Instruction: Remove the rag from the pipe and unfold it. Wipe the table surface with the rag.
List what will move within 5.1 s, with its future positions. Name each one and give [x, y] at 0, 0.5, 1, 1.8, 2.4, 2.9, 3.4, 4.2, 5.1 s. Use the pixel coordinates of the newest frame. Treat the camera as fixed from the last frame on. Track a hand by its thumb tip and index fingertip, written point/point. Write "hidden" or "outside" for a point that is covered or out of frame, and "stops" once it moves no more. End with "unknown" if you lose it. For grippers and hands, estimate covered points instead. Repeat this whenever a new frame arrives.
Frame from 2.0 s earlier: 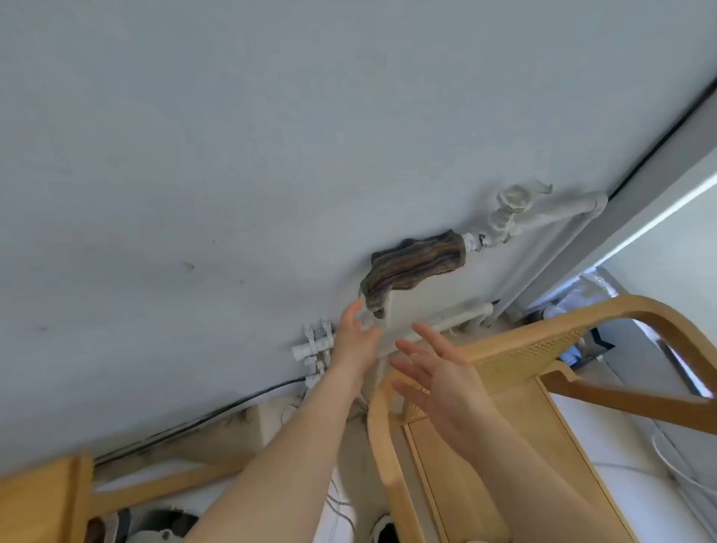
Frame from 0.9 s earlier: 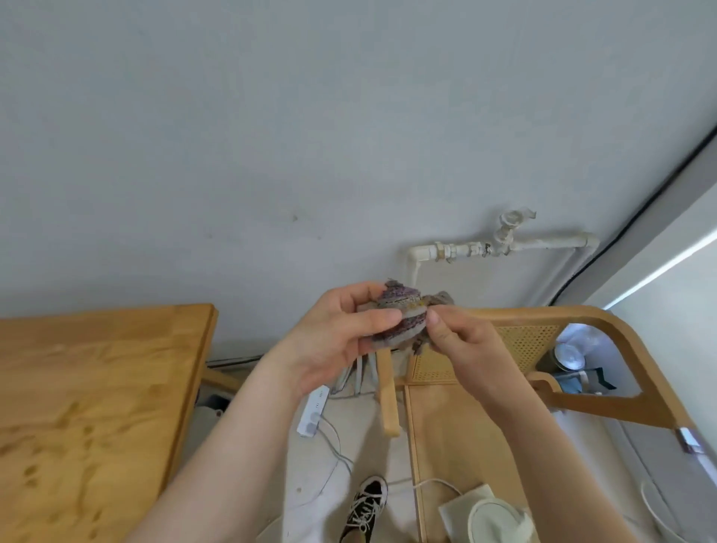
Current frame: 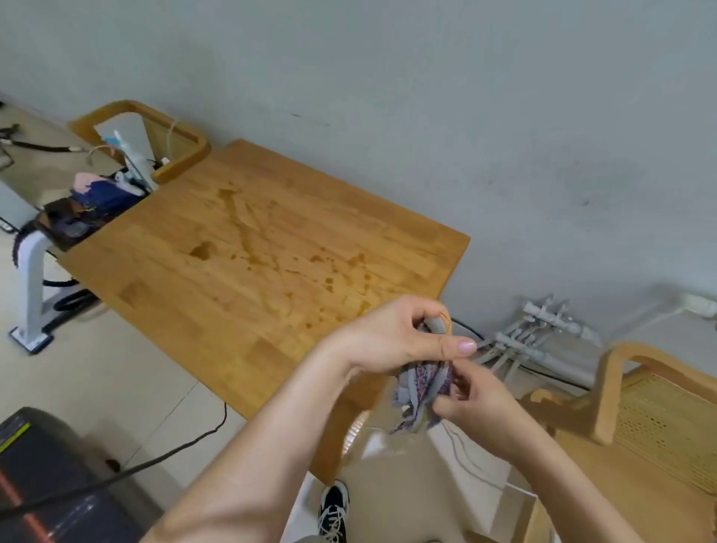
gray striped rag: [423, 383] [334, 361] [271, 360] [352, 398] [330, 429] [253, 375] [200, 334] [193, 325] [119, 284]
left hand: [472, 343]/[441, 346] [293, 326]/[269, 349] [237, 312]/[242, 341] [330, 408]/[326, 394] [238, 380]/[233, 377] [190, 354]/[201, 358] [142, 319]/[161, 326] [113, 291]/[126, 300] [70, 267]/[74, 268]
right hand: [436, 404]/[425, 393] [373, 339]/[365, 362] [342, 339]/[341, 346] [367, 375]/[382, 363] [323, 429]/[348, 392] [221, 387]/[242, 347] [178, 331]/[196, 302] [176, 318]/[196, 296] [94, 289]/[105, 270]

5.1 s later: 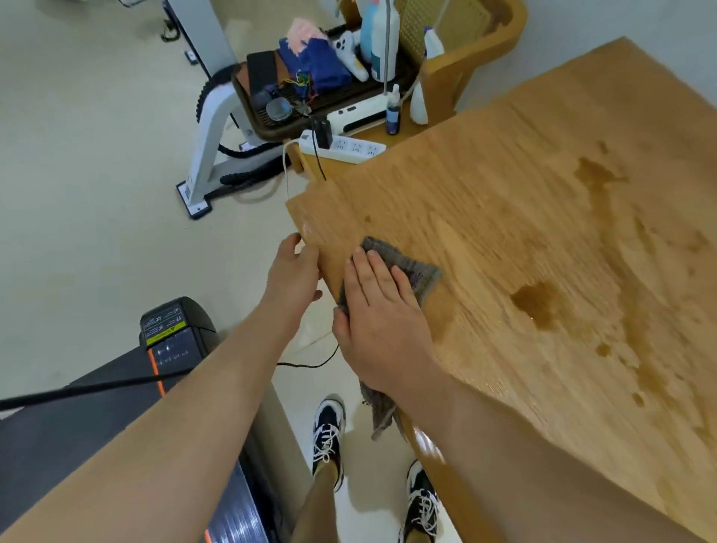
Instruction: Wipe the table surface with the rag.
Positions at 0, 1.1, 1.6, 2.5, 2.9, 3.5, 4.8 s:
gray striped rag: [387, 319] [352, 224] [346, 240] [365, 294] [399, 343] [420, 415] [380, 196]
left hand: [310, 239]/[306, 230] [299, 191]/[322, 189] [294, 190]/[315, 189] [353, 304]/[346, 295] [384, 357]/[398, 350] [401, 285]/[436, 293] [319, 162]/[334, 176]
right hand: [341, 304]/[356, 262] [320, 194]/[325, 176] [307, 239]/[322, 207] [381, 298]/[387, 276] [412, 319]/[405, 352] [466, 424]/[463, 408] [360, 175]/[380, 154]

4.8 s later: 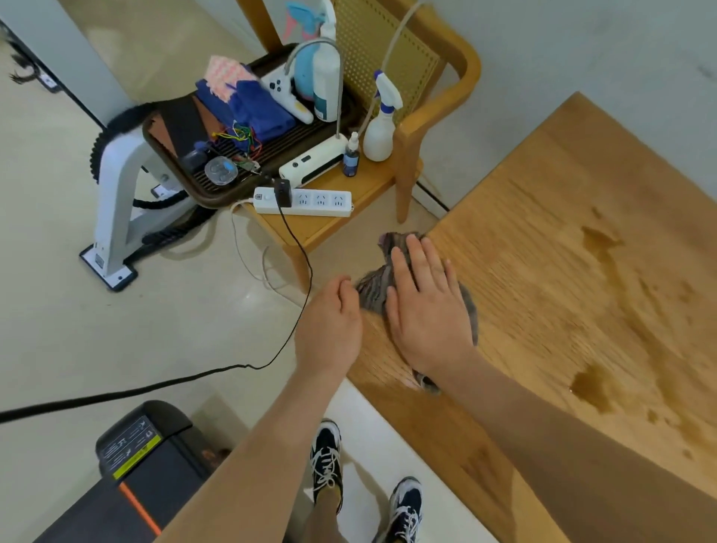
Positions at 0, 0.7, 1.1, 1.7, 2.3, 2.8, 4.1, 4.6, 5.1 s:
gray striped rag: [417, 305] [412, 322] [428, 309] [418, 378] [450, 392] [411, 360] [557, 423] [534, 403] [507, 351]
left hand: [344, 282]/[356, 286] [345, 279]/[351, 301] [344, 281]/[351, 302] [344, 282]/[345, 304] [353, 279]/[354, 293] [350, 280]/[353, 299] [467, 290]/[476, 246] [458, 289]/[471, 249] [459, 287]/[471, 253]
right hand: [392, 287]/[399, 252] [392, 331]/[401, 291] [408, 283]/[409, 257] [398, 377]/[395, 333] [433, 381]/[439, 336] [404, 348]/[401, 310] [553, 401]/[592, 376] [527, 371]/[554, 346] [497, 316]/[525, 290]

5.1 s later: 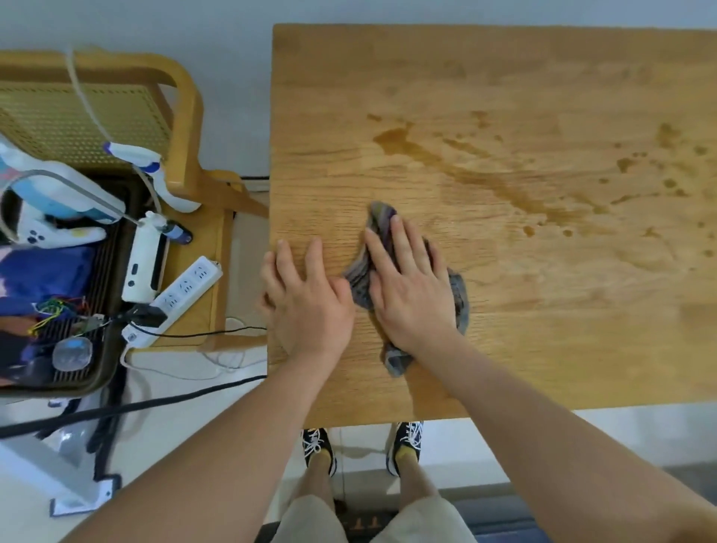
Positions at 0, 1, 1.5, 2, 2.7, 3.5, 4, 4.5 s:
gray striped rag: [406, 289] [385, 208] [363, 208] [376, 280] [373, 312] [438, 320] [396, 290] [352, 242]
left hand: [332, 280]/[316, 245] [289, 231]/[268, 208] [289, 225]/[267, 208] [281, 225]/[267, 204] [278, 231]/[272, 211] [274, 227]/[266, 204] [277, 227]/[271, 205] [280, 139]/[284, 148]
right hand: [376, 273]/[378, 232] [363, 193]/[367, 169] [336, 196]/[332, 168] [346, 275]/[337, 241] [355, 300]/[366, 260] [428, 297]/[449, 268] [373, 268]/[381, 234] [323, 231]/[325, 198]

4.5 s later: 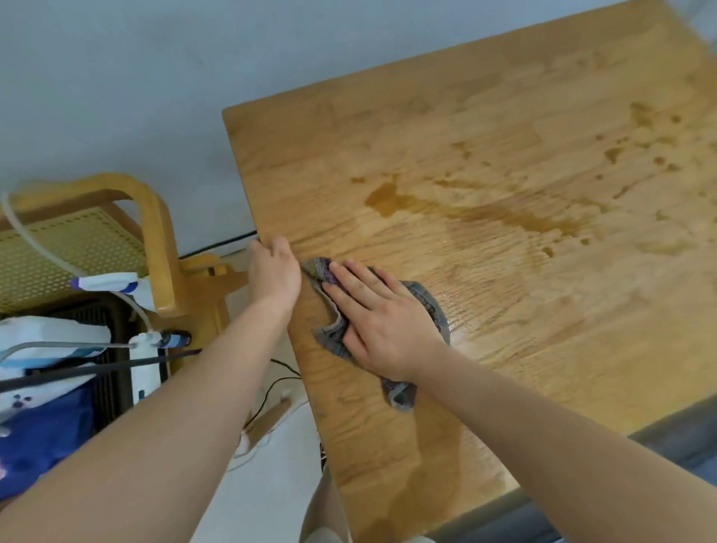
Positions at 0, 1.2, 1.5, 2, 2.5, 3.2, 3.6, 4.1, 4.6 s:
gray striped rag: [379, 322] [329, 196] [366, 235] [293, 153] [345, 206] [374, 127] [357, 188] [363, 204] [406, 264]
left hand: [269, 237]/[271, 238] [252, 206]/[258, 224] [256, 205]/[263, 222] [259, 208]/[257, 216] [256, 204]/[260, 219] [257, 207]/[255, 218] [260, 207]/[254, 215] [257, 207]/[254, 219] [257, 206]/[253, 222]
right hand: [345, 322]/[334, 282] [292, 180]/[302, 151] [336, 220]/[345, 185] [259, 141]/[256, 115] [317, 194]/[314, 167] [348, 105]/[361, 81] [326, 178]/[315, 157] [332, 195]/[321, 171] [374, 251]/[373, 217]

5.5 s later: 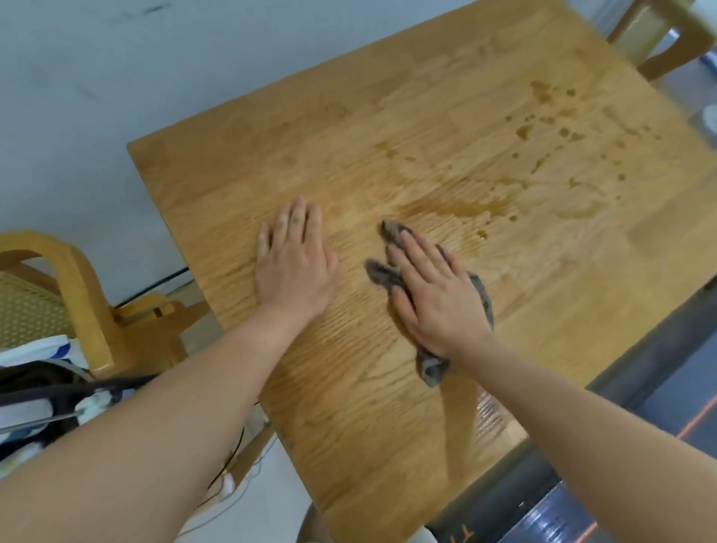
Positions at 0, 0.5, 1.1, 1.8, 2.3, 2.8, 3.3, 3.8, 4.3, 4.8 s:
gray striped rag: [430, 299] [411, 253] [408, 181] [330, 115] [365, 109] [361, 197] [372, 272] [441, 315] [517, 279] [583, 307]
left hand: [325, 242]/[310, 202] [328, 239]/[312, 201] [295, 229]/[287, 199] [254, 203]/[240, 177] [252, 203]/[240, 193] [251, 205]/[237, 192] [249, 204]/[235, 188] [264, 212]/[246, 182] [411, 288]/[387, 244] [406, 291]/[390, 251]
right hand: [394, 286]/[395, 247] [380, 240]/[377, 210] [379, 159]/[392, 128] [302, 93]/[317, 64] [341, 90]/[346, 61] [328, 187]/[330, 155] [341, 262]/[333, 229] [411, 310]/[403, 268] [490, 262]/[488, 229] [560, 286]/[569, 253]

